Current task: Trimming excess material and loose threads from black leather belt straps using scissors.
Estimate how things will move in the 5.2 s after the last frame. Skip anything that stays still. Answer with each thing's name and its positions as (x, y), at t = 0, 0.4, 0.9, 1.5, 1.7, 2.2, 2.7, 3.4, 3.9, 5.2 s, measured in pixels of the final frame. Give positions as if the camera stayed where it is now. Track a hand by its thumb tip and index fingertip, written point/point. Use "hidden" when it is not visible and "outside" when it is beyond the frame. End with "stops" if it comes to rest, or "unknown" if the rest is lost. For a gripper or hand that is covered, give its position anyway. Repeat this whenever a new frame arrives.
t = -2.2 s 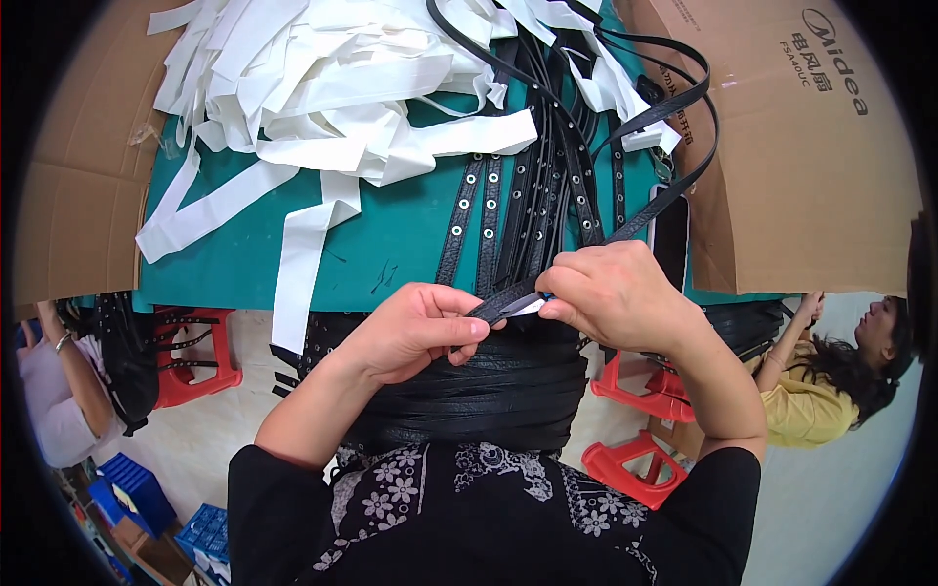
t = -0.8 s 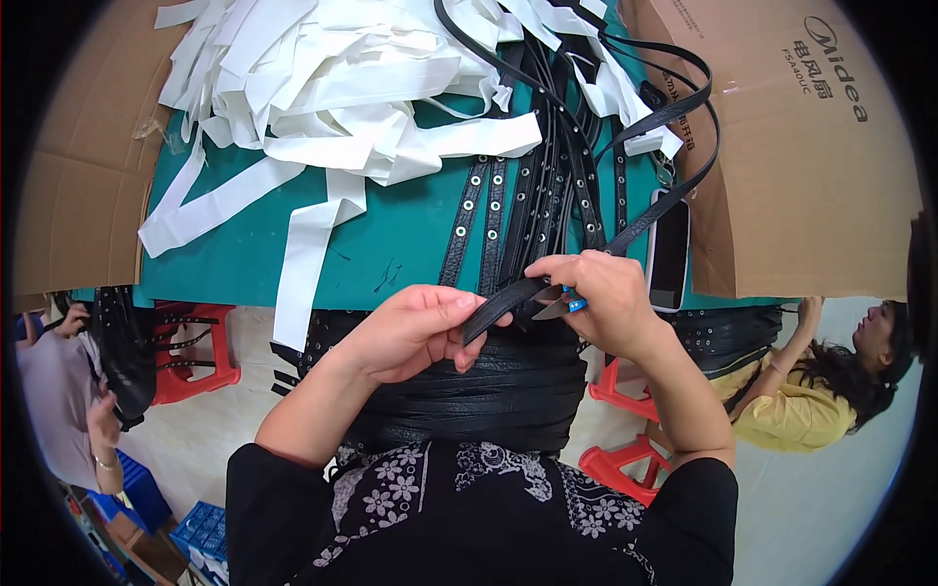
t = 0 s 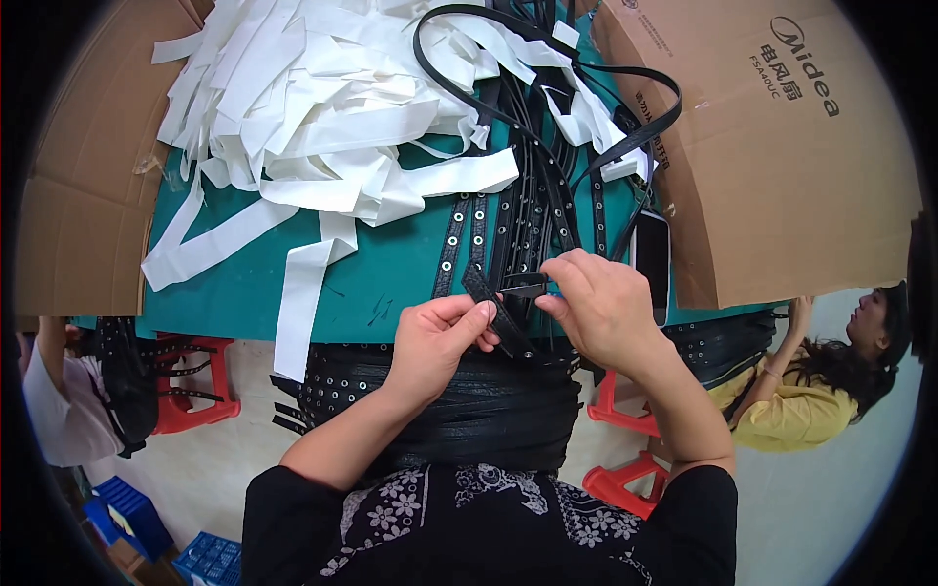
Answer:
blue-handled thread snips: (542, 289) (526, 286) (559, 262) (557, 334) (556, 323) (592, 317) (746, 253) (764, 342) (687, 412) (524, 260)
black leather strap with eyelets: (636, 217) (633, 216) (634, 219) (635, 234) (627, 231) (616, 222) (644, 341) (566, 407) (491, 438) hidden
black leather strap with eyelets: (475, 103) (475, 103) (475, 103) (475, 103) (475, 103) (475, 103) (475, 103) (475, 103) (475, 103) (443, 121)
left hand: (487, 305)/(498, 316) (493, 315)/(494, 327) (489, 317)/(497, 307) (433, 323)/(436, 304) (309, 282)/(298, 247) (499, 356)/(491, 327) (287, 439)/(284, 435) (270, 449)/(267, 450) (304, 443)/(296, 444) (473, 368)/(481, 343)
right hand: (544, 301)/(552, 271) (531, 303)/(537, 275) (544, 289)/(558, 264) (557, 341)/(568, 324) (551, 340)/(564, 319) (564, 326)/(581, 293) (729, 224)/(736, 240) (754, 342)/(761, 334) (679, 415)/(687, 394) (483, 280)/(510, 271)

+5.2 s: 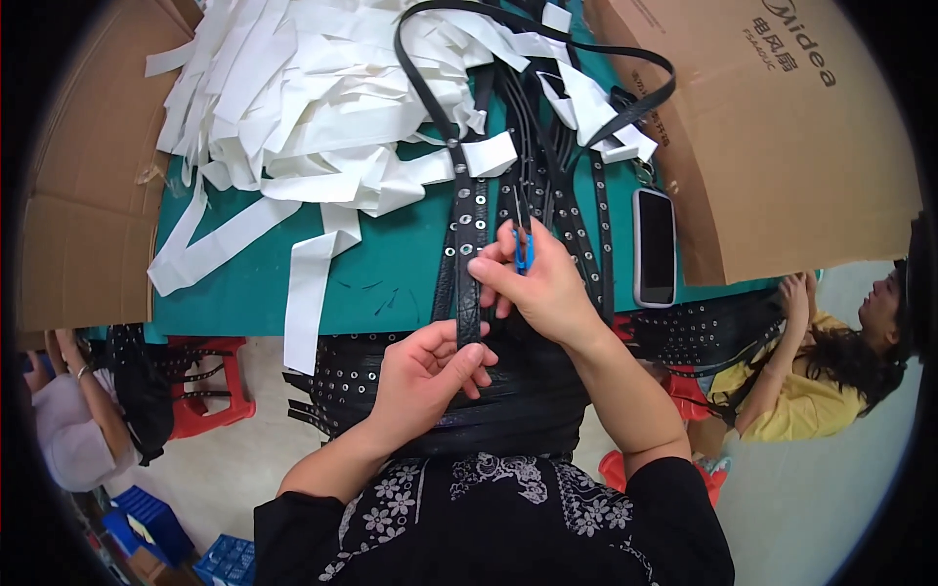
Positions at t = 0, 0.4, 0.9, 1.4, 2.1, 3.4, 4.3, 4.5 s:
blue-handled thread snips: (523, 242) (519, 306) (503, 307) (496, 306) (508, 290) (514, 345) (513, 338) (572, 300)
black leather strap with eyelets: (434, 110) (430, 105) (476, 115) (470, 117) (475, 117) (484, 128) stops
left hand: (478, 353)/(484, 328) (466, 351)/(471, 312) (447, 345)/(471, 327) (442, 339)/(469, 331) (436, 333)/(464, 324) (466, 328)/(494, 334) stops
right hand: (483, 265)/(510, 254) (513, 319)/(528, 298) (503, 320)/(522, 298) (499, 319)/(523, 298) (512, 296)/(529, 277) (514, 360)/(542, 343) (518, 354)/(539, 334) (535, 314)/(552, 302)

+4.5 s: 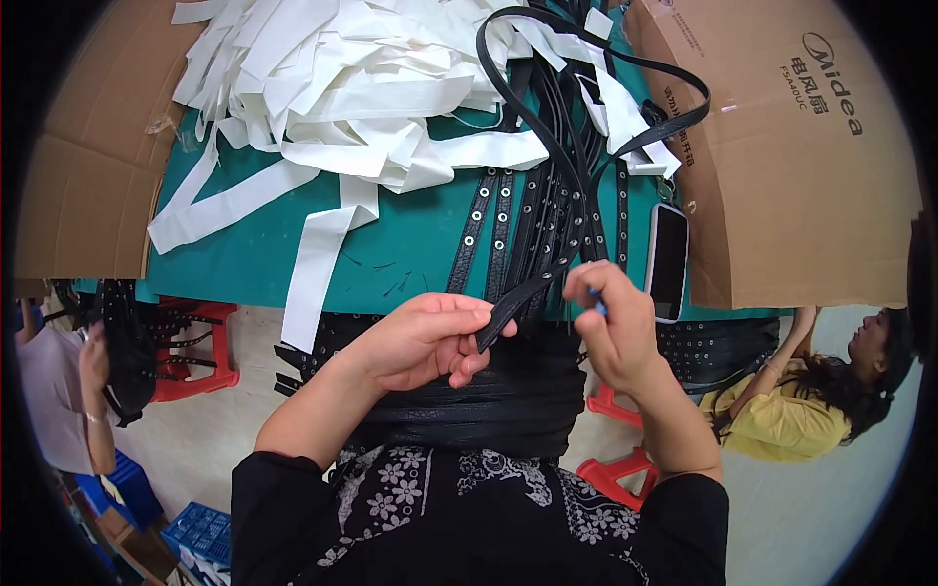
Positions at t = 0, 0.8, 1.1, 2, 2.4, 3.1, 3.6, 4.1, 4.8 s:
blue-handled thread snips: (596, 303) (573, 277) (567, 340) (559, 321) (608, 307) (615, 251) (565, 288) (743, 209) (710, 442)
black leather strap with eyelets: (526, 114) (515, 117) (523, 115) (525, 118) (543, 121) (555, 110) (507, 89) (582, 298) (539, 364)
left hand: (484, 312)/(508, 331) (483, 333)/(500, 348) (502, 343)/(518, 351) (508, 341)/(520, 345) (487, 328)/(510, 355) (466, 316)/(462, 354) (499, 228)/(513, 208) (295, 449)/(296, 459) (369, 423)/(365, 413)
right hand: (559, 313)/(576, 303) (562, 289)/(573, 273) (559, 351)/(571, 329) (553, 333)/(563, 319) (572, 296)/(588, 300) (561, 247)/(588, 252) (525, 275)/(517, 288) (727, 183)/(734, 194) (705, 439)/(715, 441)

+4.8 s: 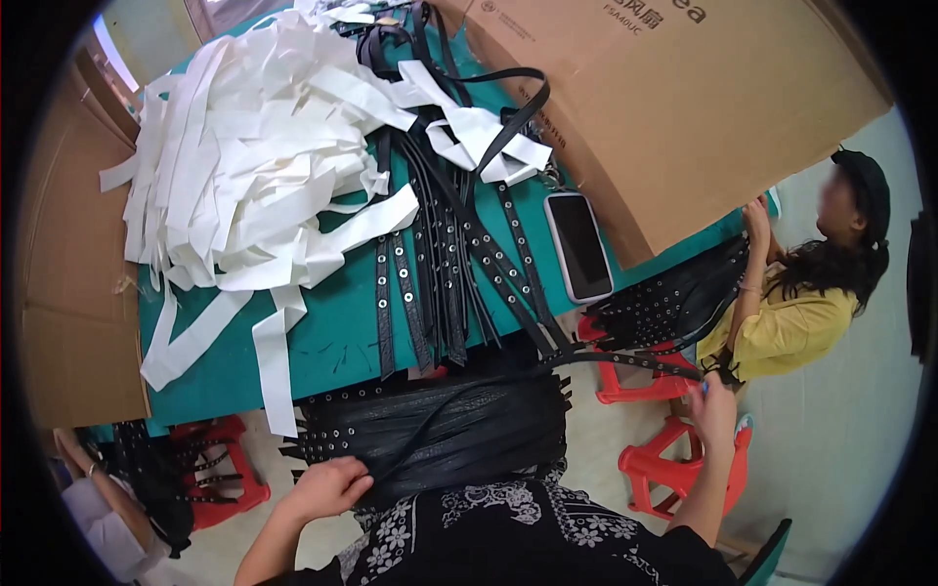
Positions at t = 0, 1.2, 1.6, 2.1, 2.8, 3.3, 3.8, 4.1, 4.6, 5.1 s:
blue-handled thread snips: (703, 385) (532, 294) (498, 295) (490, 373) (470, 376) (506, 337) (499, 340) (493, 360) (476, 345) (469, 344)
black leather strap with eyelets: (485, 256) (454, 240) (429, 245) (407, 253) (399, 252) (414, 242) (402, 241) (383, 248) (377, 247) (371, 246)
left hand: (367, 483)/(362, 477) (328, 461)/(323, 444) (454, 351)/(460, 361) (456, 340)/(456, 362) (457, 339)/(451, 363) (455, 334)/(455, 356) (439, 323)/(461, 337) (427, 327)/(447, 329) (430, 338)/(449, 342) (429, 336)/(449, 341)
right hand: (697, 384)/(709, 381) (502, 319)/(521, 305) (462, 323)/(484, 304) (493, 385)/(502, 363) (477, 384)/(492, 367) (490, 358)/(503, 341) (462, 366)/(485, 354) (450, 378)/(480, 365) (476, 351)/(484, 336) (473, 351)/(483, 337)

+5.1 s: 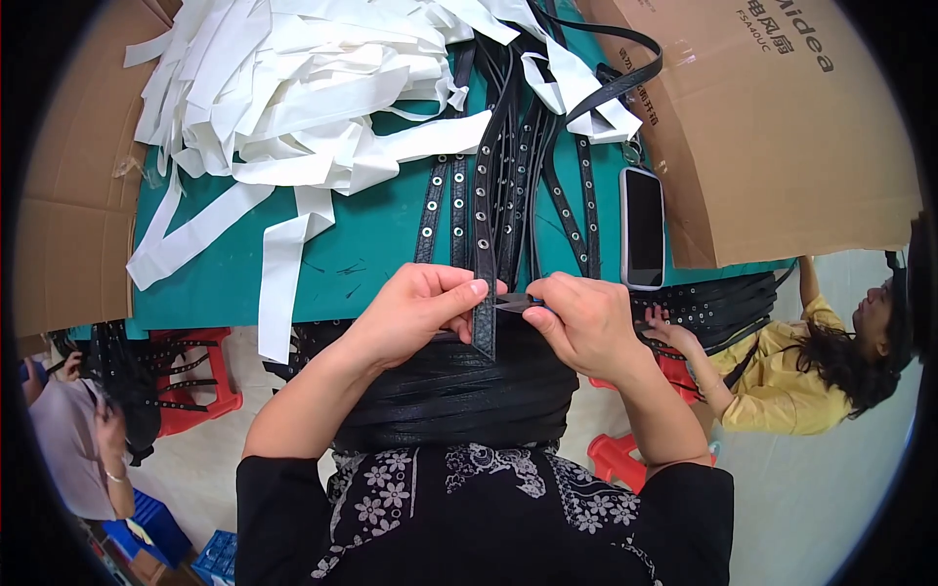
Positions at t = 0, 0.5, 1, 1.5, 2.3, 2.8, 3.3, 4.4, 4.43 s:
blue-handled thread snips: (525, 303) (523, 303) (524, 301) (553, 282) (540, 284) (533, 291) (543, 332) (535, 227) (535, 224)
black leather strap with eyelets: (485, 161) (485, 160) (487, 161) (485, 159) (486, 158) (485, 160) (491, 172) (520, 154) (519, 151)
left hand: (484, 284)/(500, 294) (485, 286)/(500, 296) (483, 287)/(499, 300) (484, 275)/(499, 289) (485, 277)/(501, 293) (483, 277)/(499, 290) (489, 287)/(500, 268) (463, 272)/(495, 280) (464, 271)/(495, 280)
right hand: (528, 313)/(540, 299) (525, 316)/(540, 299) (525, 312)/(545, 301) (548, 290)/(562, 279) (538, 295)/(552, 284) (532, 300)/(547, 286) (539, 342)/(554, 321) (506, 228)/(519, 232) (505, 223)/(519, 228)

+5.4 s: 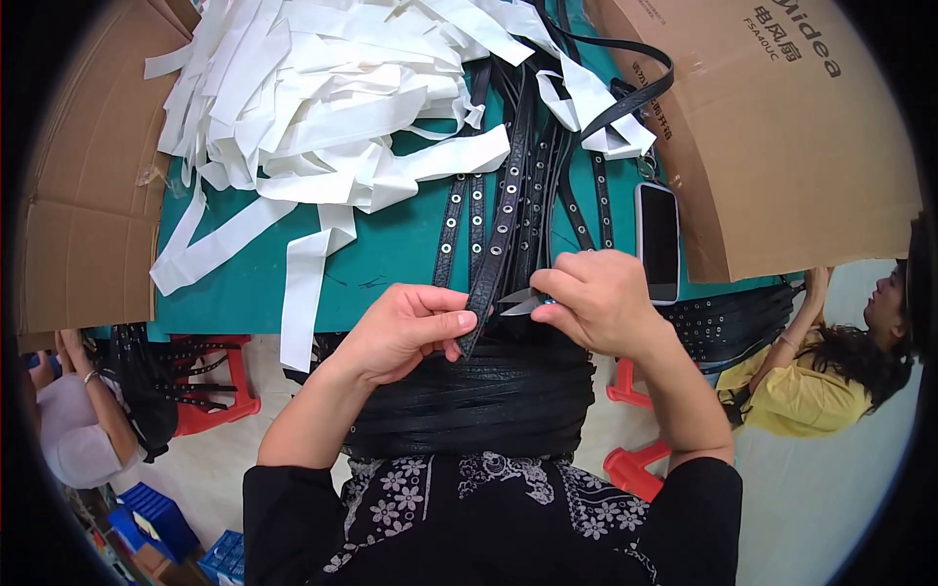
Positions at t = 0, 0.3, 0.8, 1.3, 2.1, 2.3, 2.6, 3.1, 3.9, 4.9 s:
blue-handled thread snips: (535, 300) (512, 298) (498, 298) (494, 307) (495, 311) (503, 273) (538, 257) (508, 334) (478, 321) (527, 331)
black leather strap with eyelets: (514, 171) (518, 175) (525, 167) (525, 169) (526, 167) (525, 158) (531, 158) (549, 165) (531, 155) (569, 169)
left hand: (468, 318)/(482, 313) (465, 318)/(480, 316) (459, 313)/(479, 318) (457, 323)/(478, 328) (460, 326)/(480, 333) (459, 315)/(476, 320) (450, 294)/(475, 304) (448, 282)/(463, 293) (464, 279)/(464, 287) (484, 278)/(509, 287)
right hand: (534, 311)/(549, 284) (519, 311)/(534, 282) (510, 308)/(525, 281) (511, 312)/(526, 284) (507, 316)/(527, 287) (512, 289)/(530, 262) (536, 273)/(544, 251) (492, 352)/(508, 323) (470, 332)/(487, 322) (512, 342)/(523, 322)

